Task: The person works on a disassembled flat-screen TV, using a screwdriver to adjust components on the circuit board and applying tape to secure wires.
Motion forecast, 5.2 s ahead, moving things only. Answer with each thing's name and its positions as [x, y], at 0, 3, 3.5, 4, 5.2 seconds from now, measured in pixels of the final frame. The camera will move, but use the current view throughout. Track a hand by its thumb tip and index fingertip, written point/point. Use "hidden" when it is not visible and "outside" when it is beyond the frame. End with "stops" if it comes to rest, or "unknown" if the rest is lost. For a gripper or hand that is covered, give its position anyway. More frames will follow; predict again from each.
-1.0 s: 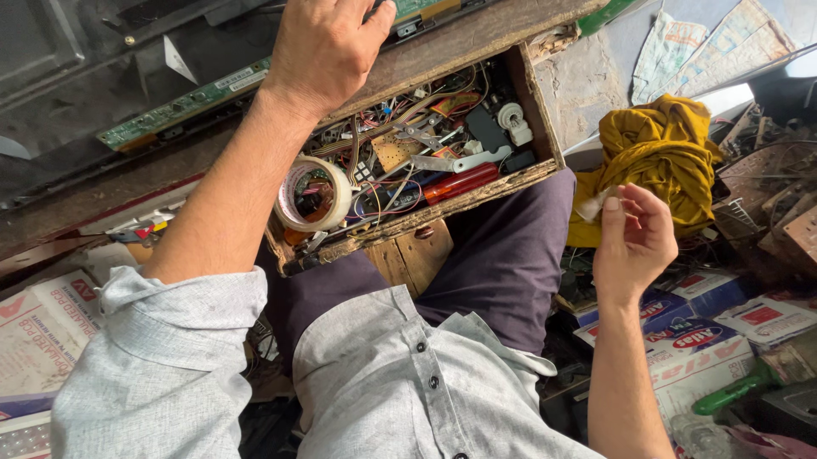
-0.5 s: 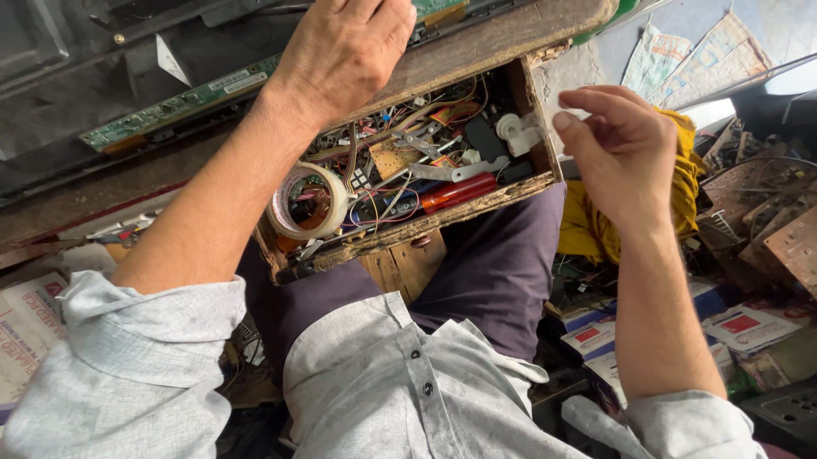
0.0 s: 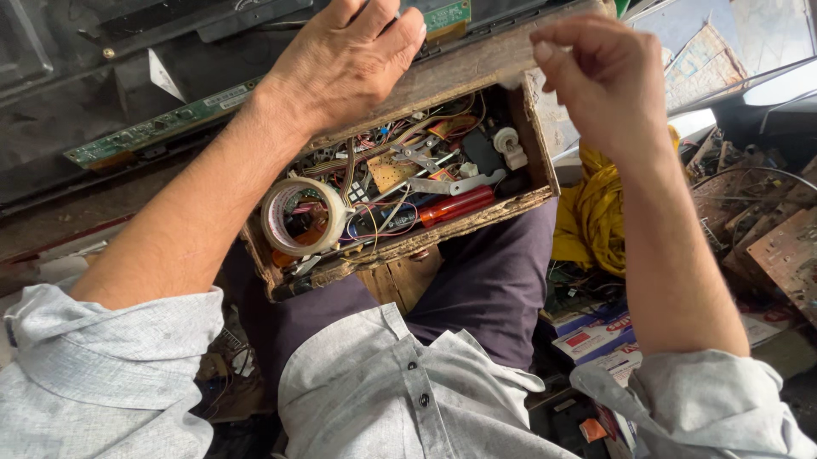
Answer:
left hand: [398, 42]/[396, 24] [396, 49]/[383, 48] [400, 48]/[393, 43] [400, 47]/[392, 35] [391, 52]/[383, 56]

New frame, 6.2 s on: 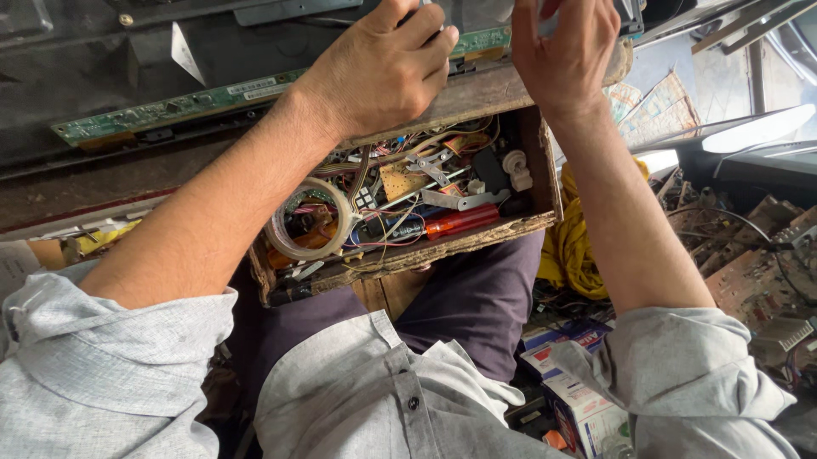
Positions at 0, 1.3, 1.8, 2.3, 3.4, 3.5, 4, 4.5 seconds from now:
right hand: outside [701, 400]/[801, 416] [727, 385]/outside [727, 313]/[796, 311] [506, 47]/[480, 21] [507, 44]/[480, 26] [483, 87]/[474, 32] [491, 73]/[476, 22]

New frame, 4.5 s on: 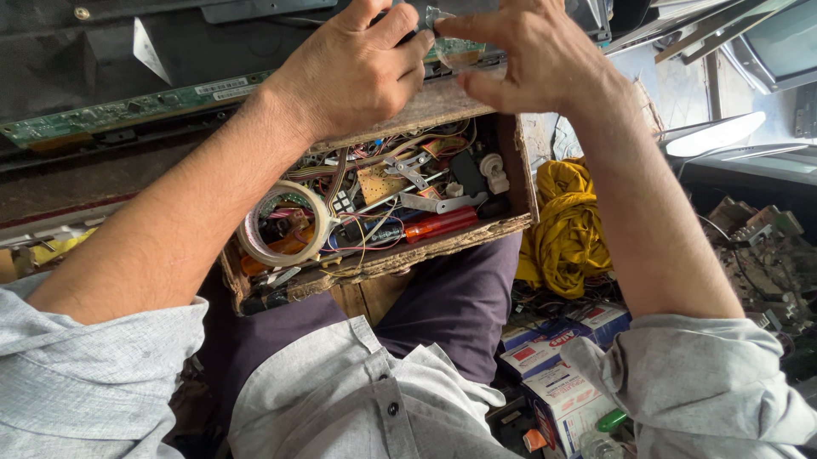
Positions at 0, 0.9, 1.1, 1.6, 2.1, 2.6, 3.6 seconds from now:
strip of clear tape: [438, 19] hidden hidden [523, 13] [503, 12] [482, 12] [476, 25]
left hand: [411, 67]/[396, 64] [415, 62]/[400, 51] [412, 62]/[404, 49] [412, 60]/[407, 48] [401, 70]/[400, 61] [401, 66]/[394, 61] [401, 63]/[394, 58]

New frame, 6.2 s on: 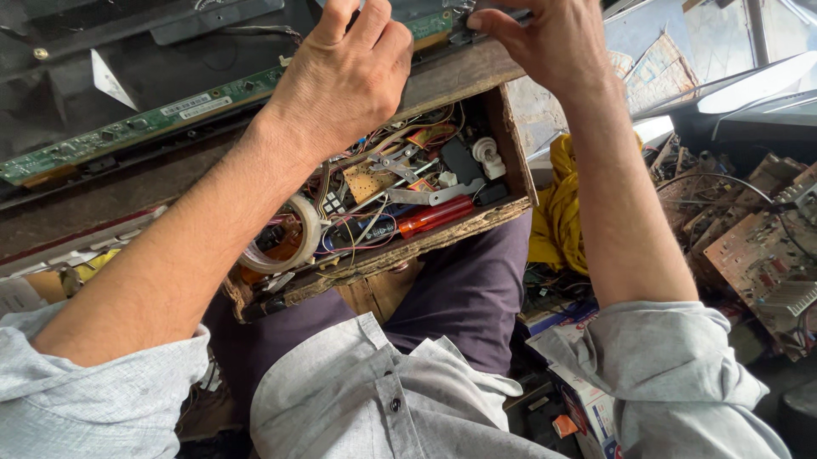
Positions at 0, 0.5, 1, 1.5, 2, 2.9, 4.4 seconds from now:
roll of clear tape: [280, 233] [280, 233] [280, 233] [280, 233] [280, 233] [280, 233] [273, 305]
left hand: [383, 54]/[377, 45] [385, 48]/[381, 38] [382, 52]/[377, 46] [380, 53]/[377, 39] [378, 55]/[377, 30] [370, 109]/[387, 86] [244, 383]/[247, 375]

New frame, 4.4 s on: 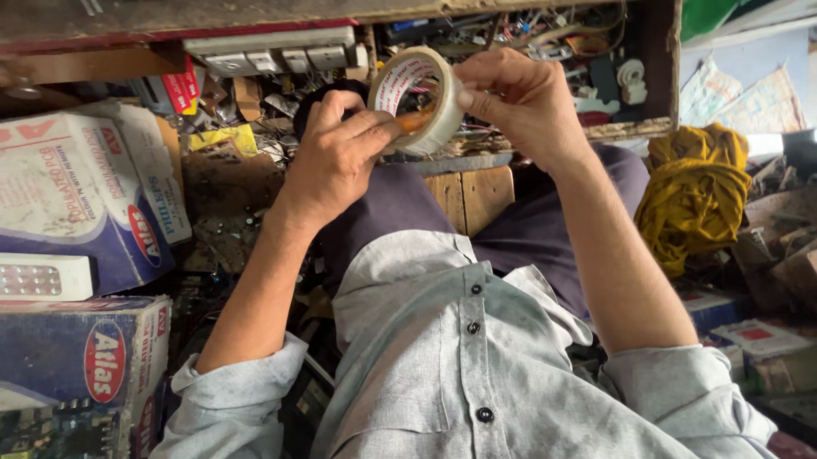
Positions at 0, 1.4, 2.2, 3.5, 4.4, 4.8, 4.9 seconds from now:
roll of clear tape: [416, 101] [310, 84] [341, 79] [339, 102] [336, 93] stops
left hand: [384, 143]/[398, 125] [297, 123]/[295, 107] [329, 76]/[319, 79] [314, 35]/[322, 49] [300, 22]/[314, 42] [296, 24]/[307, 37] [292, 25]/[301, 35]
right hand: [460, 99]/[456, 75] [319, 36]/[317, 34] outside outside [606, 22]/[617, 14] outside outside

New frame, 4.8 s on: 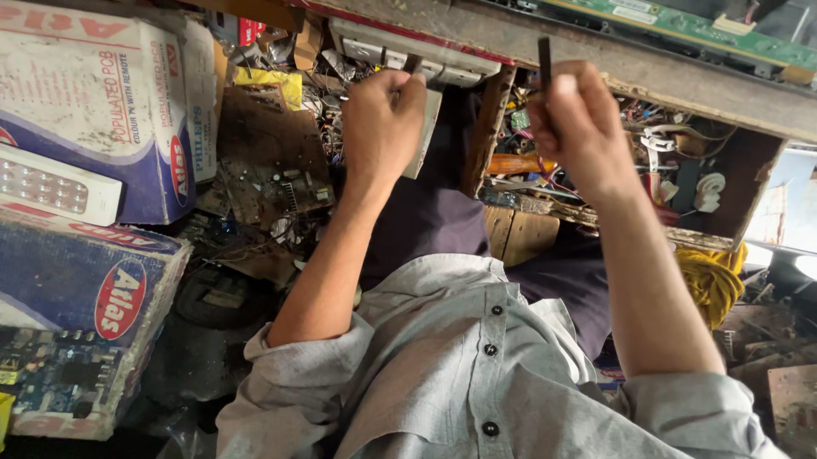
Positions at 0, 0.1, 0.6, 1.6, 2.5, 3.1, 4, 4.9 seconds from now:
strip of clear tape: hidden hidden hidden hidden [473, 108] [432, 61] [505, 201] outside
thin dark cutting blade: [545, 70] [516, 54] hidden hidden hidden hidden hidden hidden
left hand: [417, 74]/[418, 85] [413, 75]/[414, 81] [403, 73]/[403, 78] [370, 129]/[338, 99] outside [400, 44]/[397, 35] outside outside
right hand: [563, 86]/[546, 85] [517, 74]/[501, 69] [448, 72]/[460, 67] [639, 162]/[641, 149] [489, 120]/[490, 109] [461, 72]/[457, 85] [492, 206]/[503, 188] outside

